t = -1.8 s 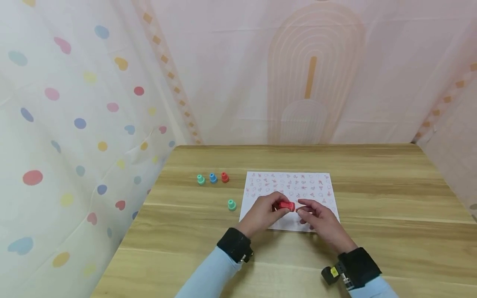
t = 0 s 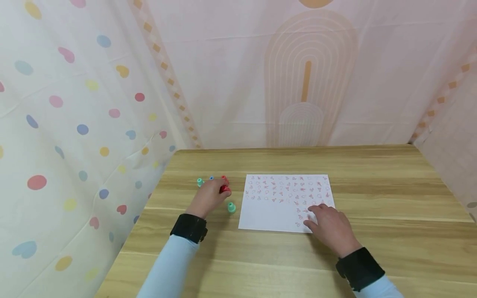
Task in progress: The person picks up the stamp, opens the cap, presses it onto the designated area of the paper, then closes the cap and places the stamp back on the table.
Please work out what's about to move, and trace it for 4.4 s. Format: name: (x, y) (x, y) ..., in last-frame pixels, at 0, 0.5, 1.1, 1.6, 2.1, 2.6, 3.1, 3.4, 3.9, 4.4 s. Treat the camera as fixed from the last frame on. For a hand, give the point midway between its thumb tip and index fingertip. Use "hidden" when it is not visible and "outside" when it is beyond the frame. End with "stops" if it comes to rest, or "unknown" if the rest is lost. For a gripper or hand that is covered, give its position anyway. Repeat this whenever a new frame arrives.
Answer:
red stamp: (226, 190) (216, 199) (219, 205) stops
left hand: (219, 191) (210, 201) (213, 206) (212, 201) (196, 189) (190, 182) (193, 181) (193, 183) (192, 183) (199, 181)

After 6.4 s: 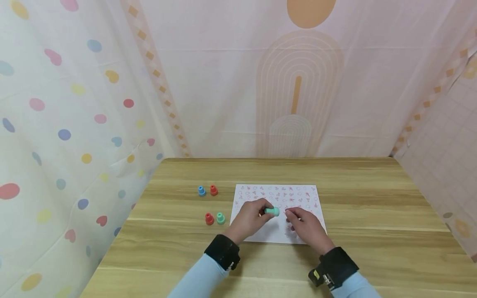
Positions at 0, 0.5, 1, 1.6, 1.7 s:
mint green stamp: (272, 211) (279, 217) (281, 216) (278, 211) (275, 209)
mint green stamp cap: (277, 212) (285, 217) (286, 217) (295, 211) (294, 212)
left hand: (263, 212) (271, 218) (273, 218) (268, 211) (267, 210)
right hand: (274, 211) (272, 213) (274, 213) (283, 206) (284, 207)

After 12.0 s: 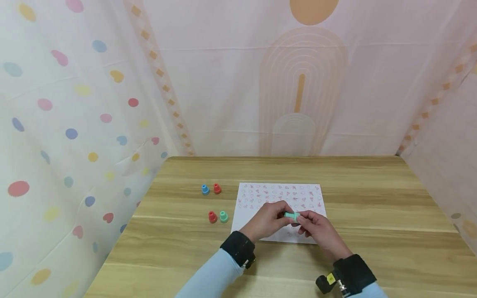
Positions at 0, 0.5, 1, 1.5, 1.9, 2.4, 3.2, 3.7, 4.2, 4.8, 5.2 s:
mint green stamp: (291, 215) (290, 215) (286, 210) (278, 209) (267, 203) (237, 194) (199, 204) (201, 214) (201, 213) (202, 217) (202, 217)
mint green stamp cap: (297, 216) (296, 215) (292, 213) (284, 211) (271, 204) (241, 194) hidden hidden hidden hidden hidden
left hand: (282, 218) (282, 216) (278, 210) (271, 210) (258, 205) (230, 195) (191, 205) (193, 213) (193, 212) (194, 196) (199, 188)
right hand: (284, 216) (284, 213) (288, 211) (291, 218) (292, 223) stops

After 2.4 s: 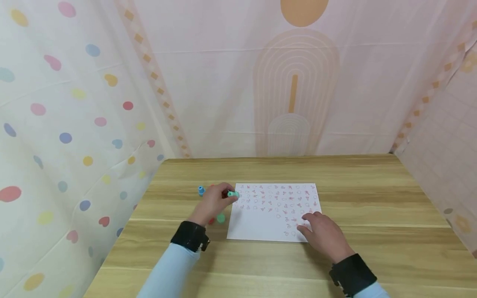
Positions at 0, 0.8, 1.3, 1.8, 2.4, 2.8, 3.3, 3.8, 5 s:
mint green stamp: (233, 195) (196, 206) (198, 215) (197, 215) (199, 218) (199, 218) (199, 218) (199, 218) hidden
left hand: (226, 196) (188, 207) (189, 215) (190, 213) (190, 198) (196, 189) (202, 186) (203, 190) (207, 188)

